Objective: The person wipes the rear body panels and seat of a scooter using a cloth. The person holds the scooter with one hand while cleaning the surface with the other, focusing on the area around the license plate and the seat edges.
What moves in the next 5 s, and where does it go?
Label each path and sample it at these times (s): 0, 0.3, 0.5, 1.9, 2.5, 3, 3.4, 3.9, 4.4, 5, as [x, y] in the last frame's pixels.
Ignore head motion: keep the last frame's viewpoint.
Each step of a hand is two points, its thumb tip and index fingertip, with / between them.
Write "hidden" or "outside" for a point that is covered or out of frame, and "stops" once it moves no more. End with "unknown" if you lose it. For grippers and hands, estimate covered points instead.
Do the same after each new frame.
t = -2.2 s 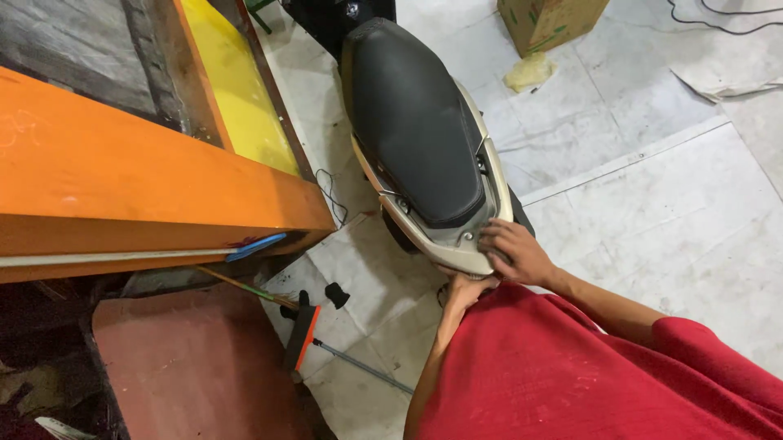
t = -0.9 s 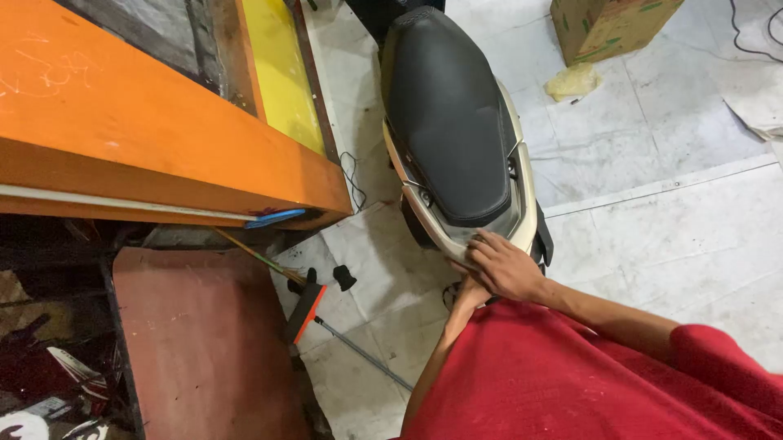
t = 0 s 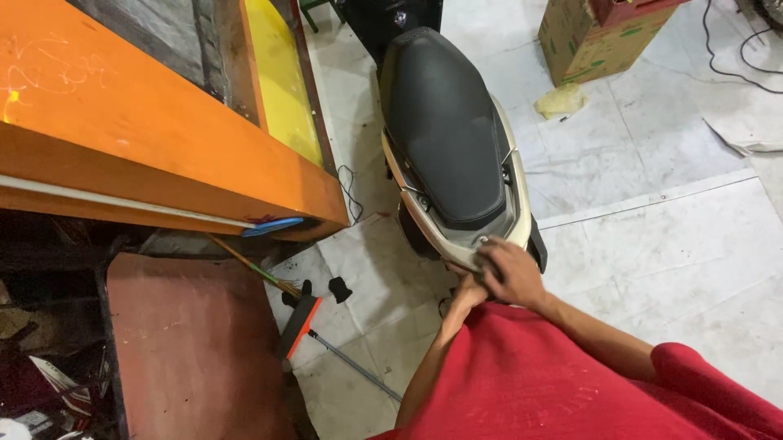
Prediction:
small grey-brown cleaning cloth: [485, 254] [506, 225] [488, 255] [506, 213] [512, 204] [500, 154] [505, 196] hidden hidden hidden
left hand: [506, 277]/[499, 254] [509, 281]/[499, 259] [506, 277]/[494, 251] [504, 281]/[491, 259] [505, 276]/[487, 258] [503, 280]/[490, 265] [499, 277]/[491, 264] [484, 287]/[476, 262] [427, 273]/[414, 263] [444, 251]/[439, 228]
right hand: [492, 256]/[486, 238] [497, 246]/[492, 238] [493, 255]/[493, 241] [503, 227]/[494, 215] [503, 209]/[511, 186] [496, 150]/[503, 129] [500, 199]/[507, 180] [439, 259]/[436, 233] [417, 242]/[412, 213] [437, 263]/[439, 225]

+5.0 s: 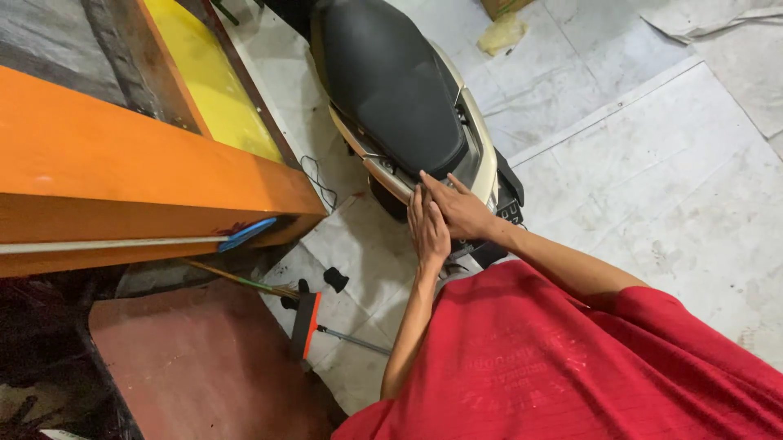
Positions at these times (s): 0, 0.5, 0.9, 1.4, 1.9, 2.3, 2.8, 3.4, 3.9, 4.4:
small grey-brown cleaning cloth: hidden [435, 198] [415, 190] [396, 168] [421, 190] [394, 165] [442, 204] [392, 175] [424, 199] [381, 161]
left hand: [436, 202]/[425, 182] [447, 195]/[424, 188] [422, 187]/[404, 181] [408, 172]/[385, 163] [427, 191]/[400, 176] [408, 165]/[382, 154] [447, 195]/[417, 182] [396, 170]/[381, 166] [425, 191]/[406, 182] [389, 160]/[370, 155]
right hand: [432, 218]/[423, 178] [459, 161]/[469, 131] [459, 166]/[465, 140] [463, 166]/[465, 145] [456, 161]/[458, 143] [467, 164]/[468, 146] stops

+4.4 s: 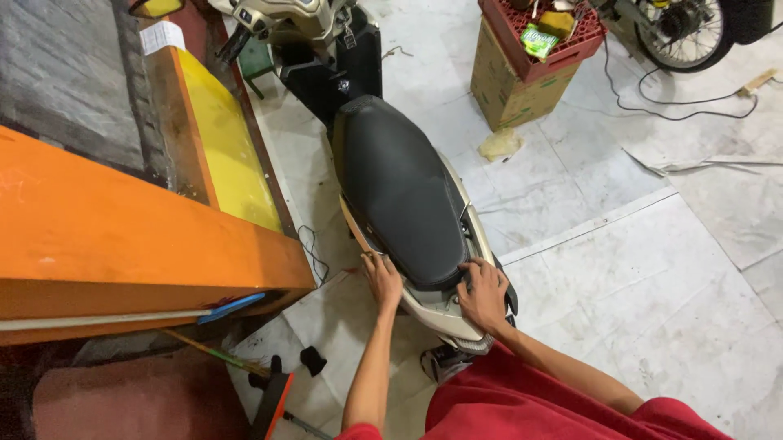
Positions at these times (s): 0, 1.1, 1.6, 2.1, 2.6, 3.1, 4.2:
small grey-brown cleaning cloth: [377, 257] [426, 310] hidden hidden hidden hidden hidden
left hand: [385, 258]/[367, 248] [432, 302]/[410, 286] [387, 250]/[369, 240] [389, 250]/[372, 239] [436, 299]/[418, 279] [385, 253]/[372, 240] [391, 256]/[377, 239]

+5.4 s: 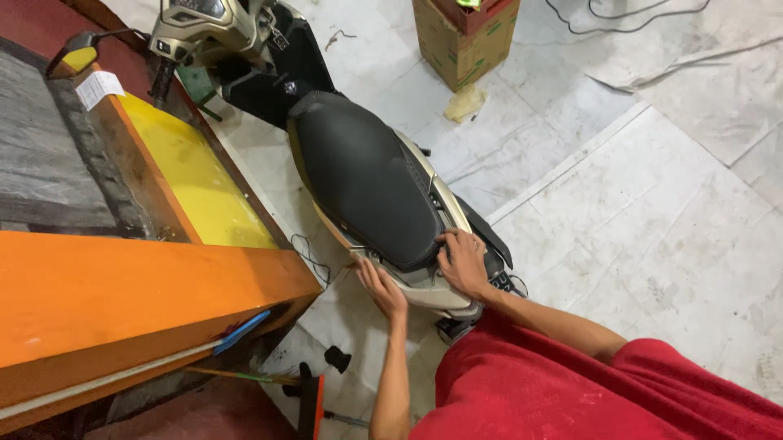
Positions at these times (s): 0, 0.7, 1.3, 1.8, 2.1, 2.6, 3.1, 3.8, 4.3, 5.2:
small grey-brown cleaning cloth: hidden [386, 274] [428, 287] [365, 253] hidden hidden hidden hidden hidden [468, 252]
left hand: [379, 268]/[363, 255] [395, 280]/[395, 269] [439, 295]/[440, 285] [378, 256]/[379, 255] [363, 260]/[355, 255] [383, 272]/[367, 269] [359, 242]/[346, 238] [401, 277]/[382, 269] [441, 292]/[421, 277] [480, 258]/[466, 235]
right hand: [442, 250]/[440, 238] [442, 254]/[441, 243] [443, 251]/[442, 241] [442, 249]/[441, 238] [442, 253]/[440, 243] [443, 255]/[442, 244] [444, 253]/[443, 243] [446, 252]/[443, 241] [446, 249]/[445, 238] [471, 262]/[469, 241]

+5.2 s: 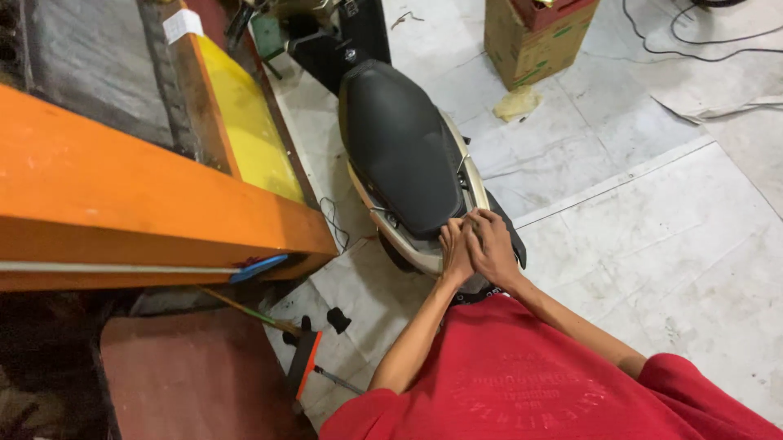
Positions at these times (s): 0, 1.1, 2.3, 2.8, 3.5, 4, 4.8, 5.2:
small grey-brown cleaning cloth: [471, 225] [470, 267] [483, 212] [469, 163] [451, 141] [467, 163] [497, 209] [472, 269]
left hand: [482, 235]/[473, 211] [437, 239]/[418, 224] [441, 238]/[419, 220] [436, 233]/[416, 216] [433, 230]/[412, 212] [435, 228]/[414, 209] [444, 211]/[428, 188] [440, 213]/[429, 190]
right hand: [471, 233]/[473, 213] [470, 278]/[459, 254] [489, 224]/[475, 211] [468, 182]/[467, 165] [444, 149]/[443, 131] [462, 171]/[467, 148] [489, 216]/[497, 202] [473, 265]/[487, 248]

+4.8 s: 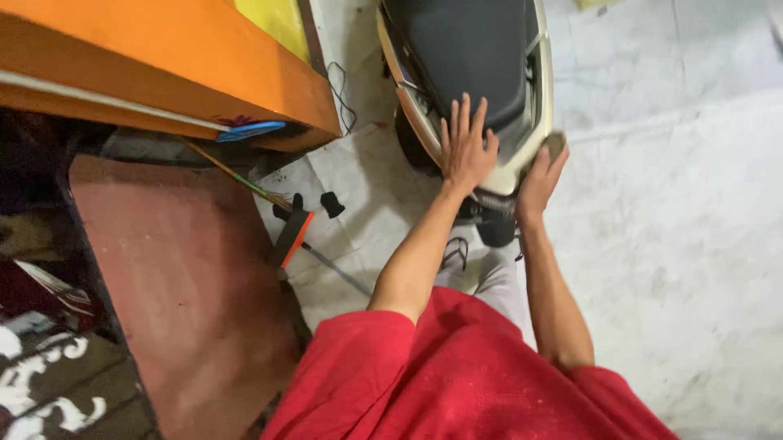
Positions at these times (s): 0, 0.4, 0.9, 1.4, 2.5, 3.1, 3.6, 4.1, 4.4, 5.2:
small grey-brown cleaning cloth: [553, 145] [500, 210] [530, 177] [530, 184] [530, 208] [521, 211] [500, 221] [507, 216] [496, 218] [522, 211]
left hand: [487, 133]/[477, 97] [482, 134]/[477, 101] [480, 132]/[480, 98] [480, 133]/[479, 98] [491, 145]/[489, 109] stops
right hand: [542, 152]/[556, 137] [503, 207]/[525, 191] [532, 171]/[539, 163] [527, 178]/[534, 172] [493, 225]/[500, 205] [486, 231]/[488, 214] [494, 222]/[504, 206] [503, 220]/[514, 201] [488, 218]/[503, 202] [479, 220]/[495, 204]

